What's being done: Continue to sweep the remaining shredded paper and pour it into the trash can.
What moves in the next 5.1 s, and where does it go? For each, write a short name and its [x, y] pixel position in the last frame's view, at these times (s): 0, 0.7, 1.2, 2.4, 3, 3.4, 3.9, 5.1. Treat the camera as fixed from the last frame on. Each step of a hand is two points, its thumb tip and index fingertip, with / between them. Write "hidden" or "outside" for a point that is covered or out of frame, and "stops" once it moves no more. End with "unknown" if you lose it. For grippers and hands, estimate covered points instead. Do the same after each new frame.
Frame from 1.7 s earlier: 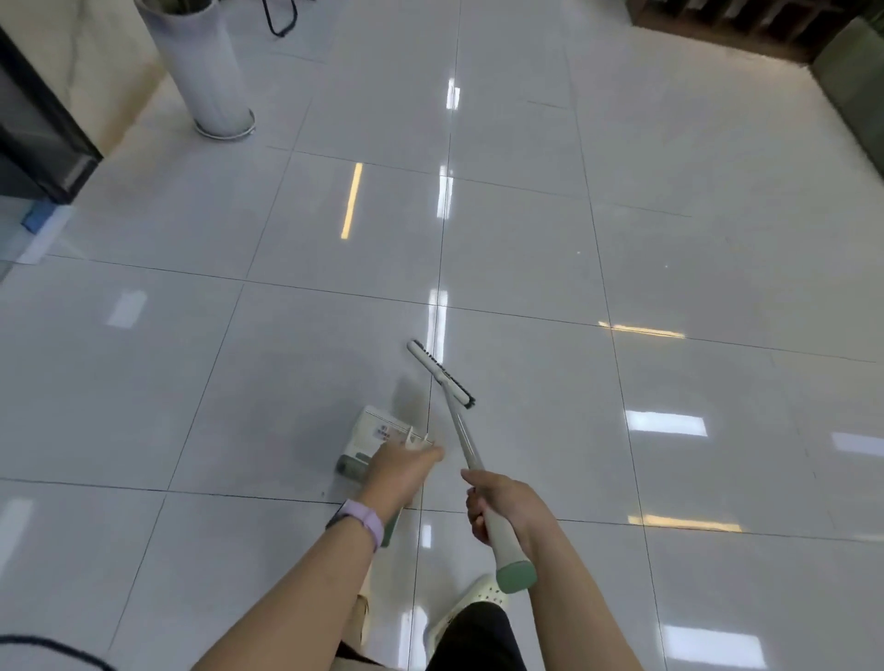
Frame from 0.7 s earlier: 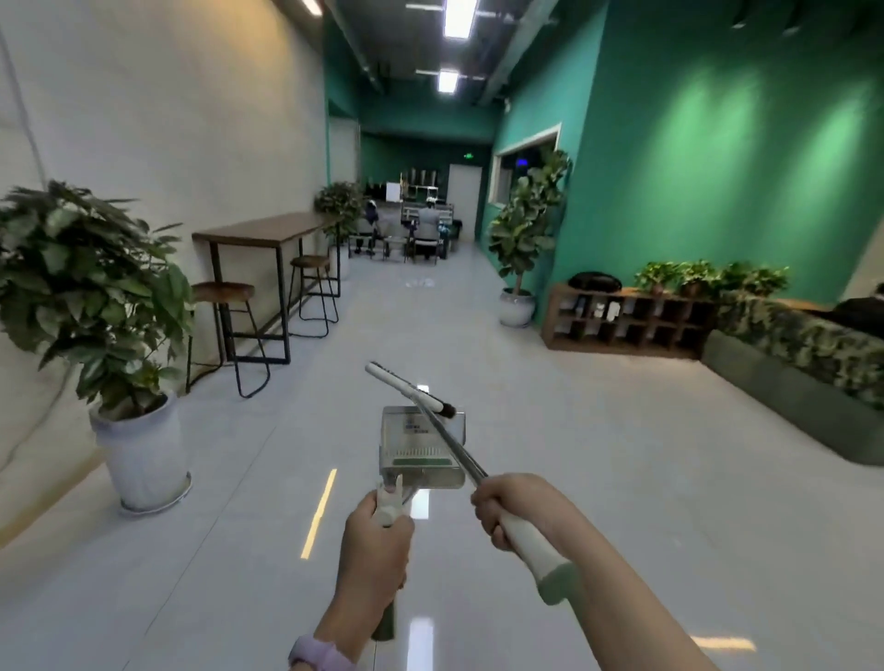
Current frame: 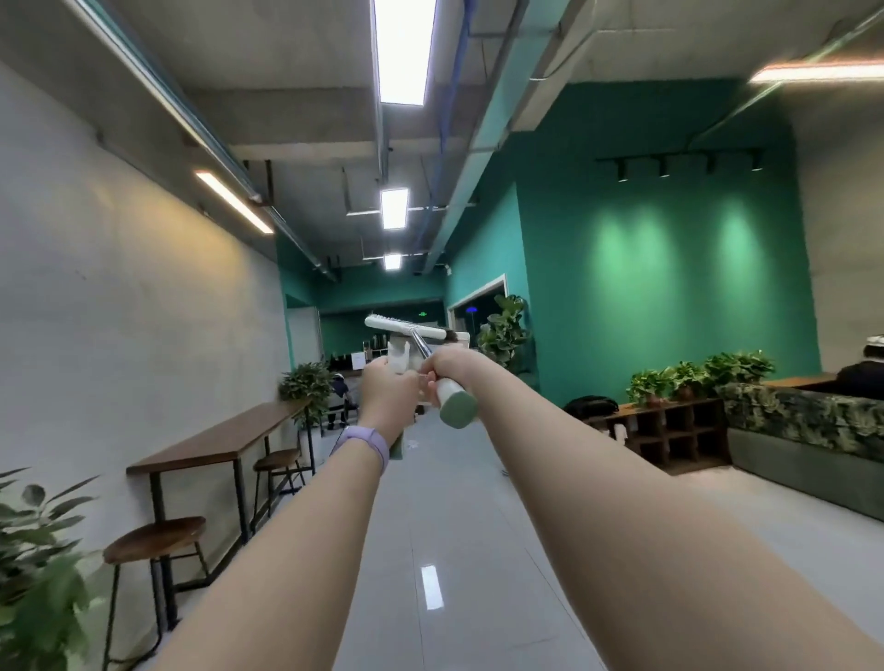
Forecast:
white broom with green-tipped handle: [425, 349] [401, 355] [382, 348] [390, 368] [394, 367] [388, 367] [386, 364] [394, 376]
long-handled white dustpan: [401, 357] [390, 357] [378, 350] [391, 382] [395, 378] [387, 372] [383, 366] [386, 383]
left hand: [409, 381]/[410, 382] [396, 365]/[399, 367] [383, 356]/[383, 355] [390, 372]/[390, 372] [392, 369]/[392, 369] [384, 369]/[384, 369] [380, 365]/[381, 365] [385, 379]/[384, 378]
right hand: [422, 382]/[419, 382] [397, 365]/[399, 365] [384, 355]/[383, 354] [391, 372]/[389, 371] [395, 370]/[394, 369] [389, 371]/[390, 370] [387, 367]/[388, 366] [397, 377]/[398, 376]

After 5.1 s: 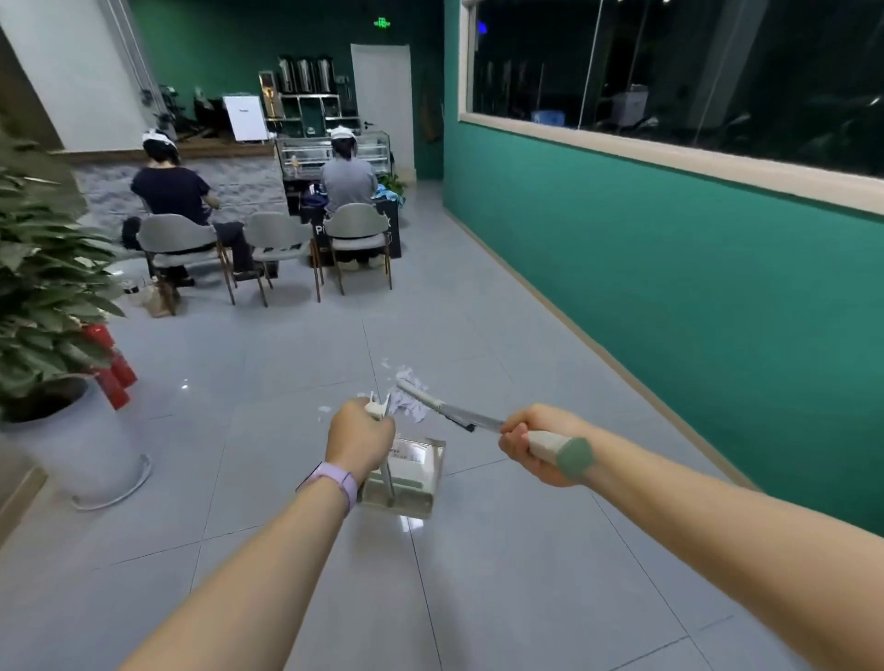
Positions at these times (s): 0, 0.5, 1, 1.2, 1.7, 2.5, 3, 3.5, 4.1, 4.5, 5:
white broom with green-tipped handle: [477, 419] [451, 326] [430, 295] [415, 281] [400, 266] [393, 285] [397, 283] [421, 276] [395, 313] [387, 295] [403, 315]
long-handled white dustpan: [406, 476] [415, 368] [408, 330] [393, 310] [364, 292] [347, 292] [365, 292] [368, 301] [359, 331] [364, 336] [361, 341]
pile of shredded white paper: [407, 397] [407, 397] [407, 397] [407, 397] [407, 397] [407, 397] [398, 342] [395, 299] [363, 316] [335, 419] [335, 419]
left hand: [382, 421]/[382, 427] [394, 344]/[396, 344] [392, 312]/[389, 310] [379, 296]/[378, 296] [352, 284]/[350, 291] [341, 296]/[345, 300] [354, 297]/[356, 300] [348, 308]/[352, 314] [363, 338]/[368, 337] [363, 339]/[361, 345] [362, 347]/[366, 347]
right hand: [506, 436]/[512, 432] [465, 339]/[471, 336] [439, 298]/[441, 299] [424, 283]/[425, 281] [407, 271]/[408, 267] [411, 290]/[414, 294] [419, 284]/[421, 281] [430, 281]/[433, 282] [413, 322]/[412, 314] [401, 301]/[402, 296] [410, 326]/[408, 325]

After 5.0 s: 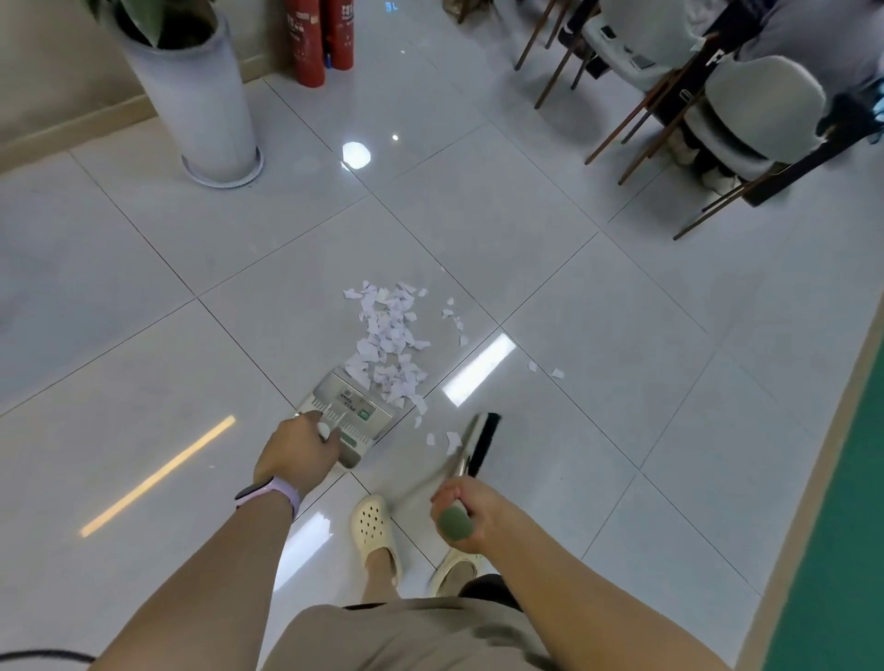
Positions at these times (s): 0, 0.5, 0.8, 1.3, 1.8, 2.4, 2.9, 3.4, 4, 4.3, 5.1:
white broom with green-tipped handle: [466, 463] [509, 390] [607, 388] [681, 391] [620, 359] [592, 327] [546, 265] [507, 288] [513, 383] [520, 411] [528, 386]
long-handled white dustpan: [348, 415] [368, 420] [433, 400] [552, 382] [568, 399] [498, 409] [481, 400] [455, 387] [456, 404] [454, 417] [439, 447]
pile of shredded white paper: [389, 342] [389, 342] [389, 342] [389, 342] [478, 331] [444, 326] [444, 326] [433, 322] [435, 378] [423, 404] [414, 416]
left hand: [329, 432]/[332, 441] [343, 413]/[342, 429] [405, 390]/[403, 408] [516, 384]/[506, 409] [530, 399]/[530, 422] [470, 414]/[476, 430] [458, 435]/[466, 453] [447, 418]/[455, 437] [442, 409]/[437, 416] [435, 419]/[420, 421] [436, 504]/[435, 505]
right hand: [434, 507]/[437, 497] [532, 409]/[554, 415] [602, 420]/[607, 414] [681, 444]/[675, 443] [652, 411]/[670, 399] [620, 370]/[624, 359] [563, 312]/[560, 311] [537, 324]/[538, 329] [592, 425]/[587, 430] [604, 455]/[597, 455] [554, 435]/[560, 440]

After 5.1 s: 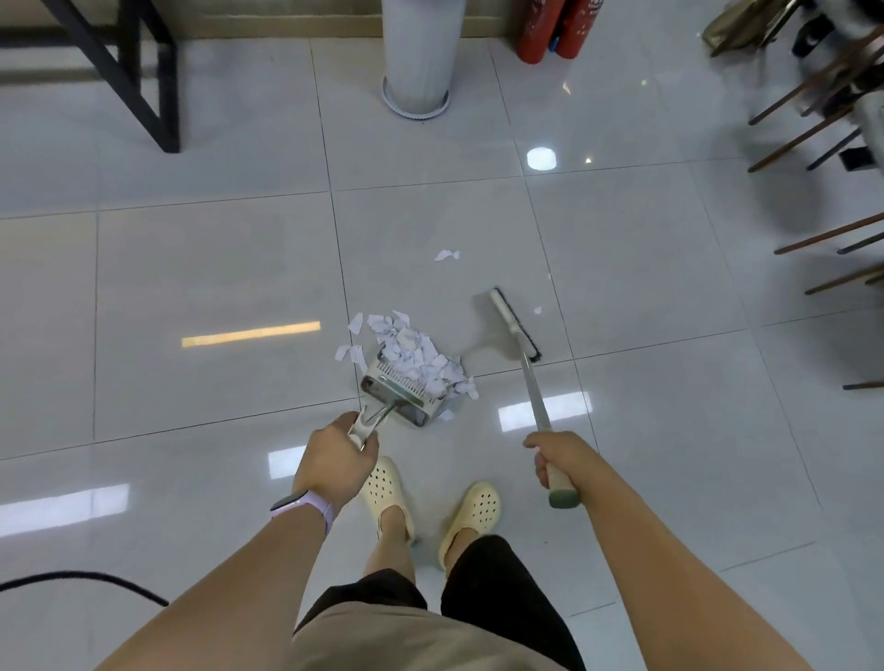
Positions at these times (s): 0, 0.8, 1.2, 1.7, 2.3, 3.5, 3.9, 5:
white broom with green-tipped handle: [532, 385] [571, 438] [608, 422] [433, 412] [415, 403] [502, 457] [536, 391] [336, 418]
long-handled white dustpan: [406, 383] [436, 426] [448, 477] [357, 492] [236, 502] [303, 457] [319, 448] [209, 504]
pile of shredded white paper: [416, 360] [423, 384] [414, 409] [342, 429] [254, 454] [324, 428] [342, 425] [243, 469]
left hand: [370, 431]/[369, 432] [394, 419]/[386, 420] [353, 499]/[356, 520] [209, 657]/[217, 669] outside [170, 525]/[167, 528] [180, 528]/[178, 528] outside
right hand: [527, 449]/[532, 459] [638, 520]/[640, 513] [639, 486]/[654, 478] [476, 437]/[490, 426] [477, 447]/[492, 424] [586, 500]/[580, 494] [594, 446]/[593, 434] [393, 448]/[406, 439]

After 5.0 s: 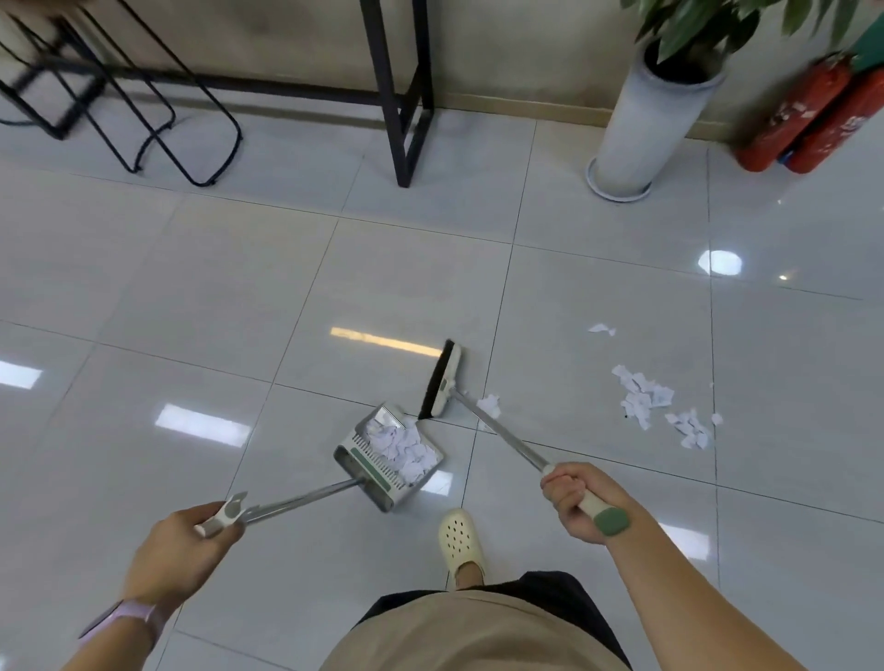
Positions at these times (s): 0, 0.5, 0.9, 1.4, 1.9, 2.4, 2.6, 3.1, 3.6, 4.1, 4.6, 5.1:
white broom with green-tipped handle: [504, 433] [660, 437] [736, 409] outside [808, 446] [804, 486] [817, 513] outside outside [776, 657] outside [861, 628]
long-handled white dustpan: [388, 458] [462, 450] [543, 428] [639, 397] [696, 386] [670, 403] [666, 418] [612, 481] [668, 496] [662, 524] [599, 559] [595, 538]
pile of shredded white paper: [399, 445] [475, 440] [557, 420] [657, 395] [715, 383] [714, 408] [681, 427] [625, 478] [684, 495] [679, 535] [617, 555] [611, 533]
left hand: [240, 525]/[239, 528] [327, 477]/[325, 478] [418, 435]/[409, 439] [583, 383]/[565, 395] [661, 370]/[639, 376] [644, 366]/[618, 368] [624, 384]/[600, 385] [604, 435]/[579, 427] [637, 469]/[610, 468] [632, 480]/[604, 475] [538, 549]/[523, 556] [547, 518]/[539, 528]
right hand: [546, 481]/[560, 479] [703, 522]/[721, 519] [791, 501]/[814, 500] outside [841, 544]/[829, 537] [879, 599]/outside outside outside outside/[880, 648] outside outside outside

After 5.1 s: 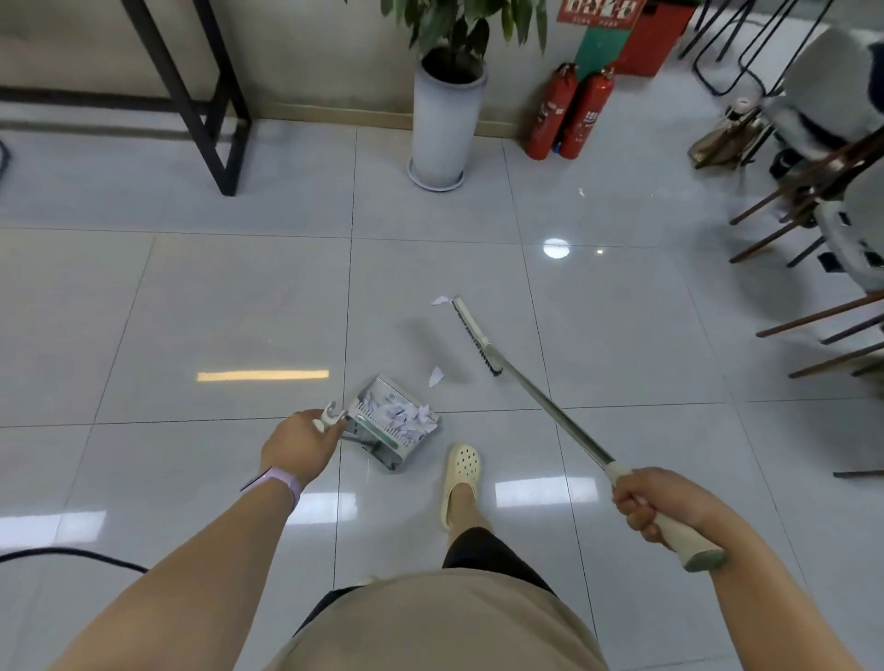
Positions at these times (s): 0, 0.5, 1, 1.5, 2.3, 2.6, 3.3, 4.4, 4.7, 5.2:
white broom with green-tipped handle: [555, 411] [540, 259] [523, 296] [512, 364] [451, 330] [372, 303] [314, 299] [506, 399] [462, 456] [535, 493]
long-handled white dustpan: [389, 423] [432, 337] [426, 323] [413, 343] [300, 376] [219, 377] [223, 339] [333, 413] [356, 410] [382, 432]
pile of shredded white paper: [402, 415] [445, 334] [437, 318] [418, 342] [307, 366] [222, 362] [228, 326] [343, 407] [364, 407] [393, 427]
left hand: [344, 418]/[340, 429] [404, 340]/[390, 355] [394, 326]/[382, 337] [391, 329]/[381, 337] [228, 407]/[229, 423] [160, 425]/[169, 440] [158, 347]/[157, 368] [311, 398]/[299, 407] [343, 385]/[329, 390] [355, 420]/[338, 416]
right hand: [615, 500]/[624, 491] [543, 279]/[557, 296] [566, 335]/[563, 339] [589, 409]/[588, 407] [525, 386]/[526, 376] [429, 342]/[427, 336] [380, 300]/[381, 303] [515, 465]/[513, 463] [489, 540]/[488, 541] [620, 582]/[621, 571]

